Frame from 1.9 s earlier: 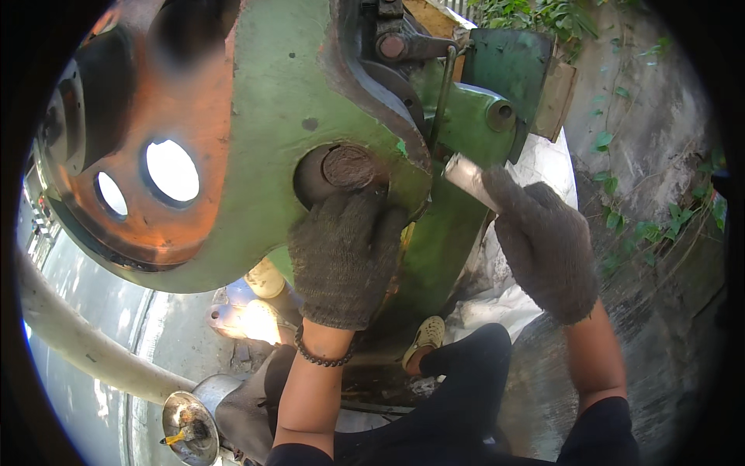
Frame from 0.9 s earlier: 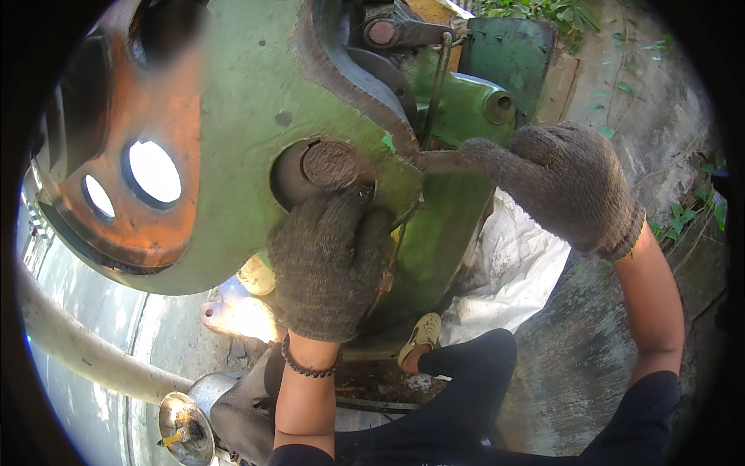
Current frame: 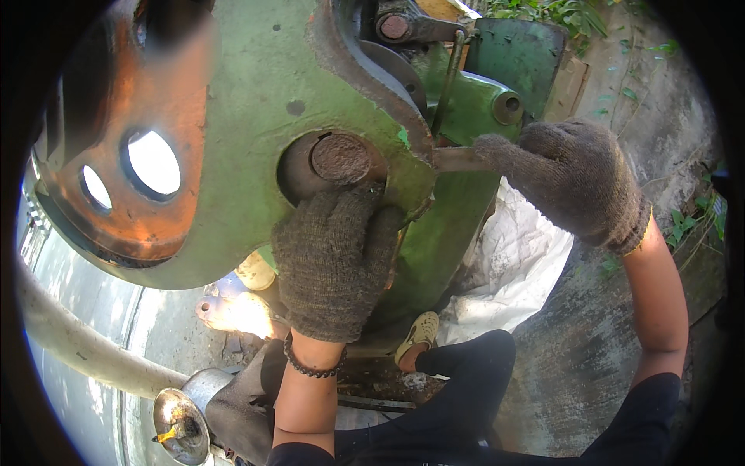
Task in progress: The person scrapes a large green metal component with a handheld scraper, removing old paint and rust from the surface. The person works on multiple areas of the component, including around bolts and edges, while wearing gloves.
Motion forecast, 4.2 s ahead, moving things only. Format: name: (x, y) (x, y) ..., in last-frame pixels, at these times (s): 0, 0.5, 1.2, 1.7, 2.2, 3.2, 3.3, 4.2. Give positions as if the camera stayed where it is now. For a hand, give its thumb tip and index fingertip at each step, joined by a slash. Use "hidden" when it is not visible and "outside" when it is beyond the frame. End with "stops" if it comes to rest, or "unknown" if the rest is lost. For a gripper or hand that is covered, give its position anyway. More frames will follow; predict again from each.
flat metal scraper blade: (461, 160) (443, 171) (424, 156) hidden hidden (443, 179) (463, 173) (409, 229)
left hand: (388, 214)/(374, 196) (382, 207)/(368, 199) (378, 213)/(372, 213) (265, 165)/(260, 116) outside outside outside outside
right hand: (529, 173)/(480, 143) (511, 209)/(472, 164) (503, 144)/(425, 140) (504, 123)/(441, 139) (492, 133)/(432, 138) (507, 179)/(462, 156) (519, 194)/(490, 156) (458, 281)/(415, 229)

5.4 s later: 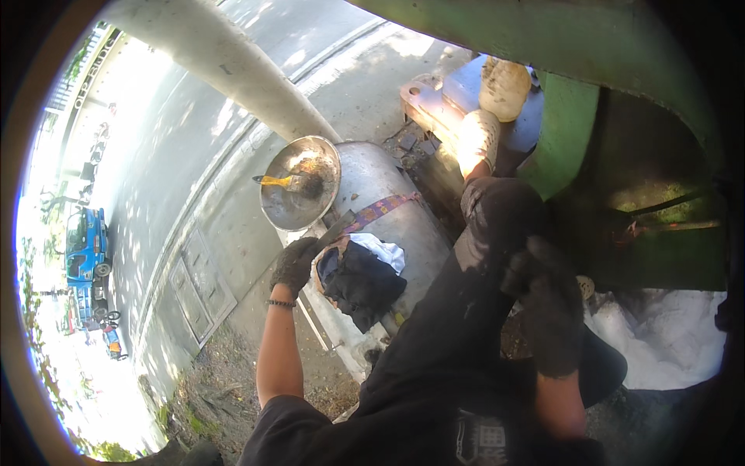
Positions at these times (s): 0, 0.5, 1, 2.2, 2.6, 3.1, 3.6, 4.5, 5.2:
flat metal scraper blade: (335, 231) (344, 245) stops
black rag: (361, 283) (361, 283) (371, 274) (725, 248) (725, 251) hidden hidden hidden hidden
left hand: (315, 247)/(317, 240) (327, 256)/(315, 245) (369, 272)/(364, 266) outside (601, 5)/(584, 1) (601, 7)/(585, 4) (597, 7)/(582, 7) (610, 14)/(593, 12) (628, 19)/(613, 22)
right hand: (543, 274)/(530, 242) (537, 306)/(538, 277) (522, 317)/(547, 285) unknown

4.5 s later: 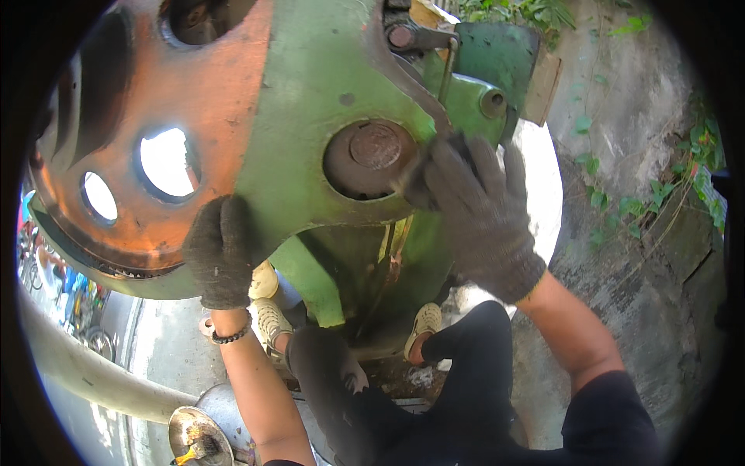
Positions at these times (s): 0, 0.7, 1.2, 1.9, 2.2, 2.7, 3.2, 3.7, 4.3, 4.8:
black rag: (424, 177) (338, 68) outside outside (300, 226) (366, 356) (284, 85) (310, 91) (398, 205) (266, 222)
left hand: (234, 205)/(232, 206) (239, 203)/(240, 207) (251, 200)/(251, 201) (241, 205)/(242, 203) (225, 209)/(223, 192) (335, 358)/(351, 336) (268, 150)/(238, 95) (274, 118)/(269, 91) (421, 212)/(418, 176) (286, 239)/(277, 225)
right hand: (438, 201)/(433, 172) (393, 81)/(338, 42) (395, 29)/outside (353, 20)/outside (342, 264)/(295, 236) (372, 344)/(362, 332) (423, 245)/(419, 223) (436, 269)/(427, 261) (423, 279)/(416, 270) (436, 290)/(426, 283)

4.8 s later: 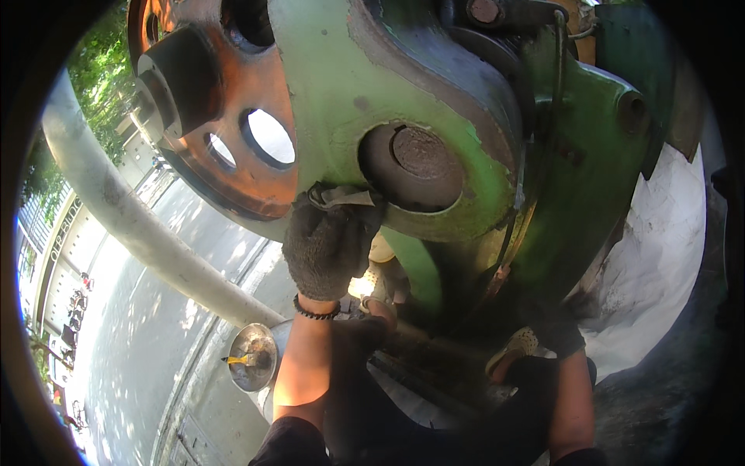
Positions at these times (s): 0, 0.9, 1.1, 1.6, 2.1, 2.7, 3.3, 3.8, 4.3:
black rag: (347, 204) (444, 228) (495, 209) (395, 246) (484, 133) (438, 212) (323, 138) (316, 114) (356, 137)
left hand: (366, 224)/(356, 209) (459, 244)/(467, 222) (502, 247)/(523, 212) (416, 257)/(407, 246) (533, 209)/(545, 171) (469, 230)/(463, 193) (314, 163)/(307, 144) (334, 140)/(307, 108) (362, 167)/(351, 142)

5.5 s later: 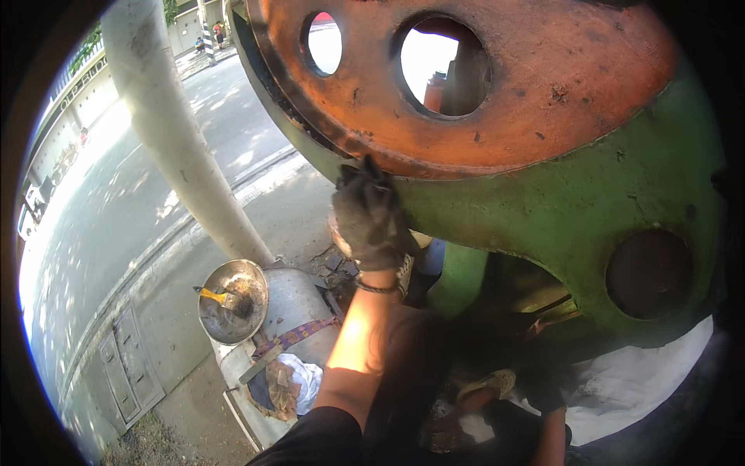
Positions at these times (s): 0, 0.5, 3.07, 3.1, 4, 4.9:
flat metal scraper blade: (261, 363) (261, 363) (261, 363) (261, 363) (261, 363) (468, 212)
black rag: (367, 177) (531, 168) (364, 204) (369, 220) (282, 391) (239, 380)
left hand: (385, 190)/(369, 180) (540, 192)/(532, 154) (366, 208)/(360, 195) (376, 233)/(373, 218) (255, 370)/(257, 369) (422, 327)/(432, 301)
right hand: (519, 384)/(523, 374) (515, 369)/(521, 354) (570, 353)/(576, 338) (570, 356)/(577, 339) (374, 397)/(366, 379) (511, 297)/(477, 232)

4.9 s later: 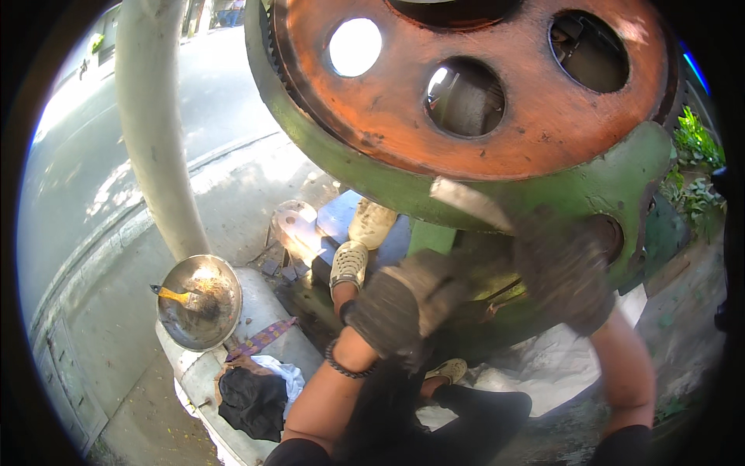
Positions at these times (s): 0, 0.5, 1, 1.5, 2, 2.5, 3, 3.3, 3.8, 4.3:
flat metal scraper blade: (471, 204) (448, 167) (445, 164) (438, 170) (436, 171) (420, 166) (423, 168) (422, 170) (440, 172) (433, 167)
left hand: (453, 290)/(459, 268) (392, 169)/(400, 152) (385, 174)/(393, 155) (373, 156)/(377, 147) (364, 161)/(380, 152) (302, 188)/(304, 181) (392, 206)/(382, 184) (386, 208)/(385, 185) (382, 214)/(380, 188) (403, 219)/(385, 193)
right hand: (518, 257)/(502, 211) (498, 177)/(473, 145) (505, 168)/(473, 143) (465, 169)/(453, 147) (461, 185)/(440, 161) (467, 183)/(431, 150) (492, 184)/(449, 151) (481, 197)/(444, 164) (499, 197)/(462, 161) (488, 156)/(455, 133)

